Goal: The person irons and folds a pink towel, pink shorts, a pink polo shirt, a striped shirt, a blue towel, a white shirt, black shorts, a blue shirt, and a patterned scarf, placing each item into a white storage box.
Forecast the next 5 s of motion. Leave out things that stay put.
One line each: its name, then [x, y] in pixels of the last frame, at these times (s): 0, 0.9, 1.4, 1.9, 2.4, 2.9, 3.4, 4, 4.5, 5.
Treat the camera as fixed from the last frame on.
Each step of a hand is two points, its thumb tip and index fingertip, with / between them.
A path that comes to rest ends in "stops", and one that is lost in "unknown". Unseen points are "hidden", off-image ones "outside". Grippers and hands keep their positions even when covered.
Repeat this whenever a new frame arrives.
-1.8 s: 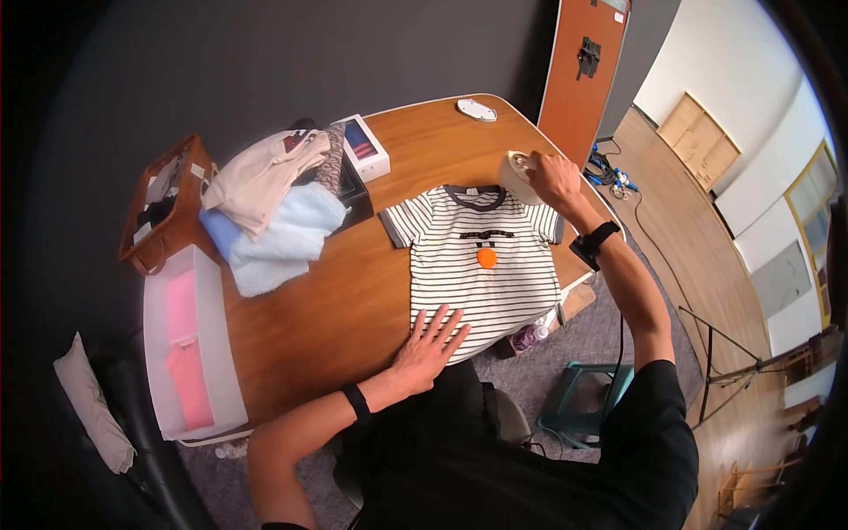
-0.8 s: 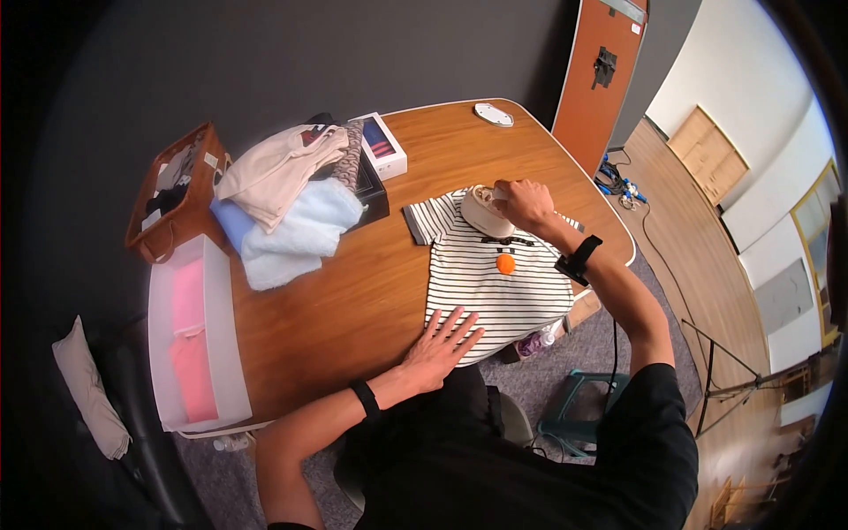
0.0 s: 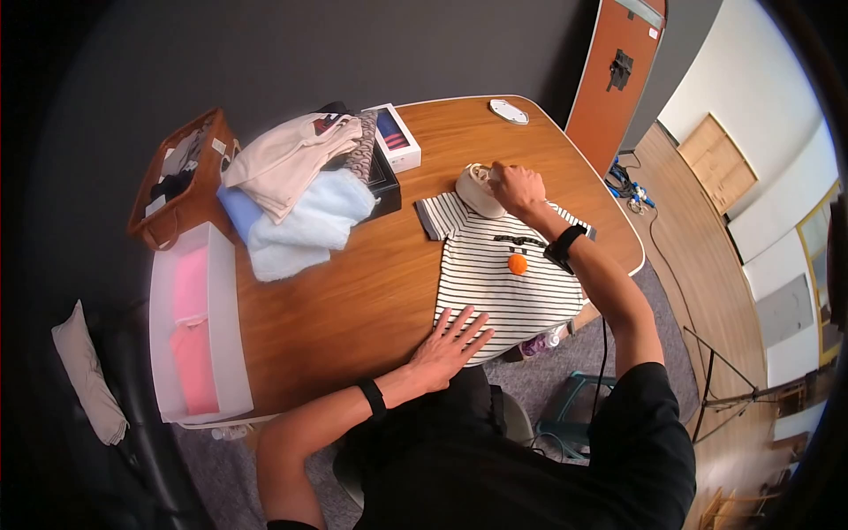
black and white striped T-shirt: [509, 273] [509, 273] [509, 273] [509, 273] [509, 273] [504, 281] [512, 292] [528, 306] [502, 264] [498, 271]
small cream electric iron: [480, 191] [457, 185] [478, 218] [558, 193] [602, 205] stops
right hand: [490, 182]/[496, 173] [464, 174]/[470, 166] [492, 210]/[490, 194] [566, 184]/[571, 178] [610, 199]/[624, 185] [553, 331]/[558, 336] [572, 359]/[570, 345] [611, 357]/[604, 350] [559, 239]/[556, 247] [558, 249]/[562, 258]

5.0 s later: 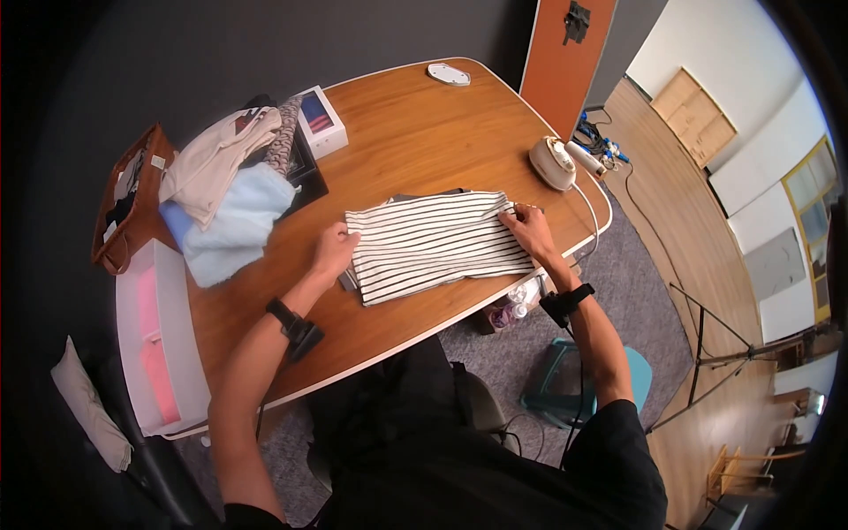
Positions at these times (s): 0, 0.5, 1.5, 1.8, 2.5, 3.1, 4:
black and white striped T-shirt: [435, 245] [434, 239] [432, 237] [433, 239] [437, 258] [435, 256] [432, 271]
left hand: [358, 235]/[357, 235] [351, 218]/[354, 214] [367, 284]/[346, 245] [378, 306]/[355, 260] [374, 333]/[376, 325] [396, 315]/[421, 288] [443, 334]/[458, 310]
right hand: [502, 214]/[511, 223] [501, 207]/[510, 216] [521, 247]/[532, 238] [518, 251]/[525, 241] [535, 267]/[540, 258] [523, 280]/[531, 264] [524, 325]/[523, 319]

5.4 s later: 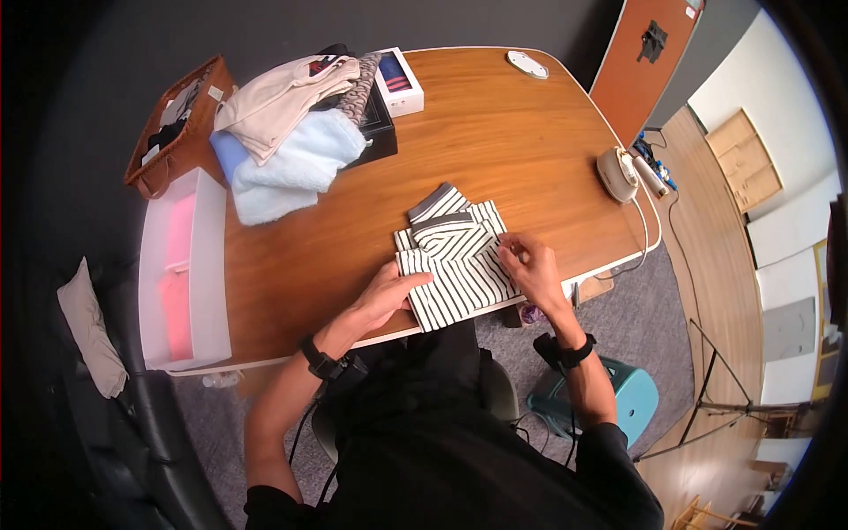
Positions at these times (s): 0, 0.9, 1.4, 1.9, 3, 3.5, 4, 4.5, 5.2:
black and white striped T-shirt: [454, 262] [464, 262] [457, 253] [457, 253] [449, 253] [436, 254] [449, 255] stops
left hand: [430, 274]/[437, 265] [444, 263]/[461, 254] [424, 265]/[387, 228] [437, 299]/[435, 259] [430, 297]/[423, 269] [432, 286]/[423, 252] [410, 262]/[403, 234] [435, 320]/[420, 259] [429, 310]/[435, 301]
right hand: [498, 250]/[502, 240] [512, 240]/[505, 212] [484, 214]/[493, 189] [486, 228]/[486, 200] [438, 190]/[439, 173] [463, 263]/[460, 239] [487, 294]/[487, 259] [460, 318]/[455, 276] [450, 330]/[452, 275]

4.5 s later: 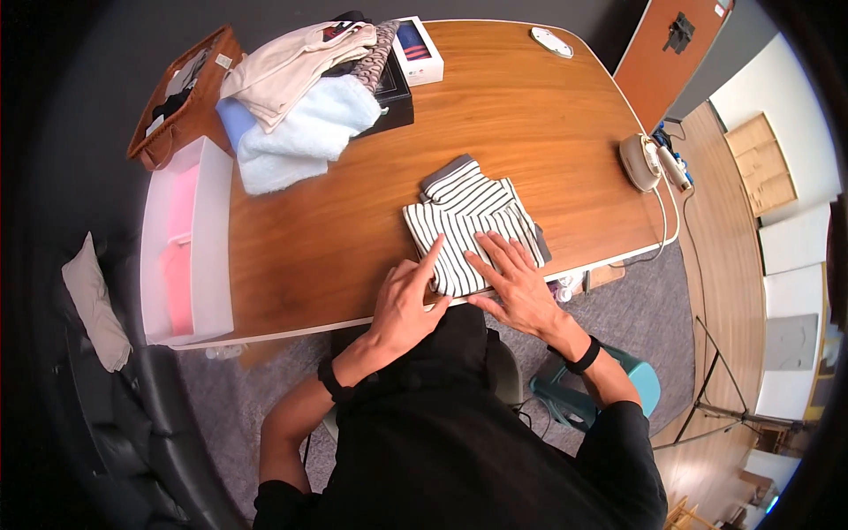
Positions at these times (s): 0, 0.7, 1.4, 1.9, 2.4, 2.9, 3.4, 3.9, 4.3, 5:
black and white striped T-shirt: [473, 229] [468, 226] [477, 222] [473, 227] [473, 227] [519, 210] [511, 204] [511, 204] [511, 204] [506, 216]
small cream electric iron: [640, 162] [640, 162] [640, 162] [640, 162] [640, 162] [640, 162] [640, 167] [555, 183] [551, 184] [594, 206]
left hand: [446, 300]/[434, 235] [440, 289]/[447, 280] [467, 271]/[476, 219] [438, 246]/[429, 193] [460, 286]/[471, 234] [486, 243]/[505, 203] [492, 267]/[516, 241] [492, 267]/[511, 239] [493, 267]/[508, 239] [467, 220]/[490, 208]
right hand: [473, 299]/[470, 254] [461, 311]/[467, 253] [475, 245]/[490, 209] [488, 248]/[509, 206] [502, 255]/[514, 214] [578, 240]/[592, 208] [645, 172]/[659, 166] [570, 193]/[578, 171] [560, 185]/[579, 174] [607, 218]/[624, 207]

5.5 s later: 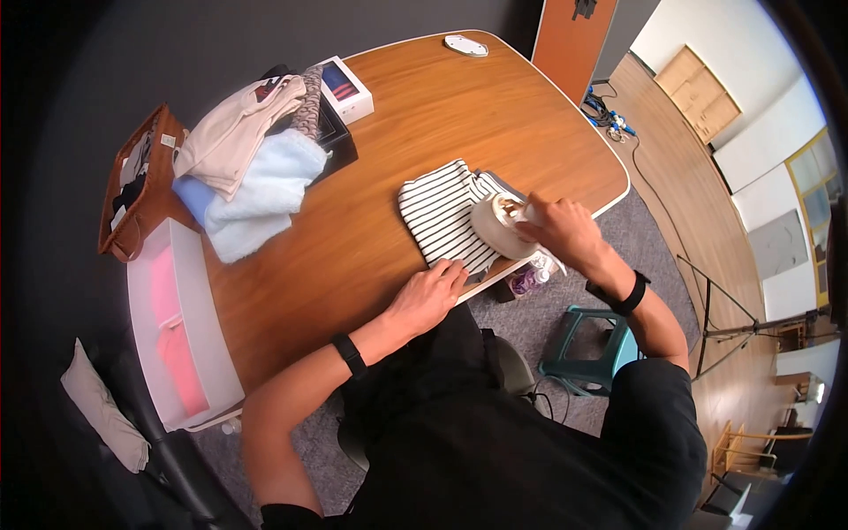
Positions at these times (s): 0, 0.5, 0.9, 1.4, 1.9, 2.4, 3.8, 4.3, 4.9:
black and white striped T-shirt: [456, 220] [475, 238] [480, 233] [480, 233] [435, 241] [434, 242] [172, 380] [168, 375] [148, 363]
small cream electric iron: [504, 225] [491, 191] [496, 177] [503, 187] [562, 152] [576, 147] stops
left hand: [450, 292]/[458, 270] [474, 306]/[482, 287] [469, 280]/[461, 234] [470, 281]/[459, 235] [426, 324]/[424, 263] [447, 282]/[449, 263] [142, 352]/[156, 354] [172, 383]/[159, 357] [161, 372]/[154, 354]
right hand: [521, 226]/[535, 206] [507, 194]/[520, 175] [507, 176]/[517, 157] [520, 190]/[530, 172] [571, 156]/[582, 145] [586, 139]/[597, 134] [444, 246]/[441, 233] stops

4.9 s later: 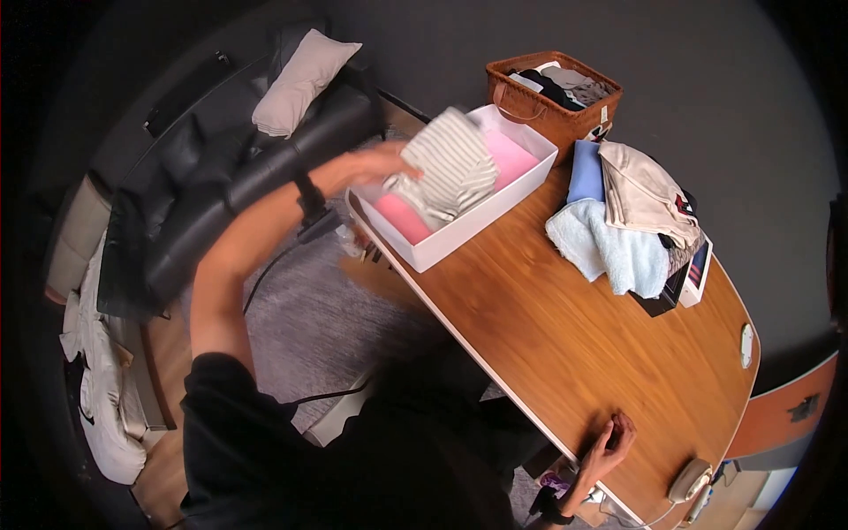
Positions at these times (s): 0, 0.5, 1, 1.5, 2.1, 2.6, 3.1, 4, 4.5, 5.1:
black and white striped T-shirt: [447, 168] [433, 195] [428, 211] [462, 202] stops
light blue towel: [607, 248] [607, 248] [607, 248] [607, 248] [607, 248] [675, 262] [607, 393] [631, 421] [601, 415] [599, 412]
left hand: [425, 177]/[435, 163] [378, 225]/[395, 206] [461, 202]/[461, 164] [518, 169]/[525, 147] [633, 259]/[654, 243] [704, 245]/[706, 249] [630, 368]/[635, 383] [617, 379]/[632, 371] [574, 419]/[613, 400] [560, 427]/[566, 424]
right hand: [612, 423]/[619, 417] [612, 423]/[617, 417] [612, 423]/[616, 418] [613, 424]/[618, 418] [614, 426]/[621, 420] [618, 428]/[627, 420] [652, 441]/[639, 414] [685, 474]/[693, 457] [642, 465]/[654, 460] [628, 463]/[636, 466]

